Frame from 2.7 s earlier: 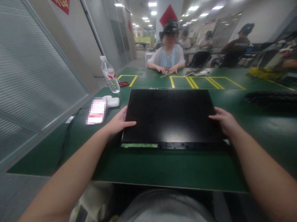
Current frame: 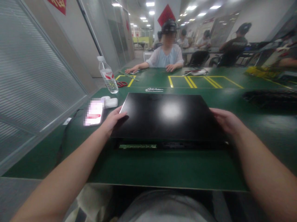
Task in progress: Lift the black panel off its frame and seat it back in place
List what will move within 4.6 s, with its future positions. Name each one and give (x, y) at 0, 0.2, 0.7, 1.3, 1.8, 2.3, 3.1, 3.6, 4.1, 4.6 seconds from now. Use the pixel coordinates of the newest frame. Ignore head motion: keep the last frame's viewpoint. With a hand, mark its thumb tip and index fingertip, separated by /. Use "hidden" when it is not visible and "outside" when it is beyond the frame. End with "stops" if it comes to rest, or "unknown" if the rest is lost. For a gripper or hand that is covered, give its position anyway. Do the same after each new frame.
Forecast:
thin black rectangular panel: (167, 114) (163, 112) (161, 115) (164, 118) (165, 118) stops
left hand: (129, 113)/(130, 105) (125, 110)/(126, 104) (125, 110)/(125, 106) (131, 120)/(131, 110) (134, 120)/(132, 110) (133, 121)/(134, 109) (134, 120)/(135, 110) stops
right hand: (208, 112)/(205, 111) (210, 112)/(210, 105) (208, 112)/(206, 109) (207, 114)/(208, 113) (207, 114)/(207, 113) (206, 116)/(208, 114) (206, 117)/(205, 117) stops

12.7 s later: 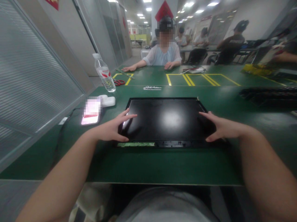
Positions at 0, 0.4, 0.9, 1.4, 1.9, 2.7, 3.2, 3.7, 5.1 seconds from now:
left hand: (128, 139)/(135, 116) (130, 136)/(133, 114) (127, 119)/(124, 115) (126, 118)/(128, 116) (126, 119)/(125, 115) (127, 118)/(126, 116) (126, 118)/(125, 116) (126, 119)/(125, 116) (127, 114)/(123, 107)
right hand: (205, 140)/(201, 113) (204, 137)/(200, 114) (205, 116)/(203, 110) (202, 117)/(200, 112) (205, 118)/(200, 113) (211, 122)/(203, 116) (215, 123)/(204, 117) (214, 123)/(204, 116) (205, 118)/(200, 114)

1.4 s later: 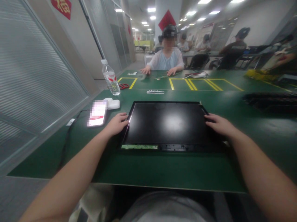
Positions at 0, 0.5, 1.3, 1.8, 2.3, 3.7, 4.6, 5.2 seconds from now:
left hand: (129, 121)/(131, 119) (129, 121)/(129, 118) (130, 121)/(129, 118) (129, 121)/(129, 118) (129, 121)/(129, 118) (131, 117)/(127, 110) (133, 118)/(134, 110) (131, 114)/(134, 110)
right hand: (205, 121)/(202, 116) (207, 122)/(202, 117) (214, 127)/(205, 120) (217, 127)/(206, 121) (217, 127)/(206, 120) (207, 122)/(203, 118) stops

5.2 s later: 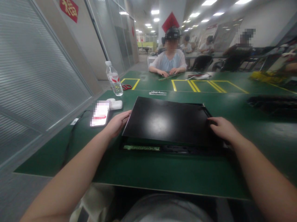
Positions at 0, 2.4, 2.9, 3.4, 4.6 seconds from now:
thin black rectangular panel: (170, 120) hidden hidden (248, 109) (240, 110)
left hand: (133, 115)/(137, 111) (134, 118)/(135, 116) (134, 122)/(137, 118) stops

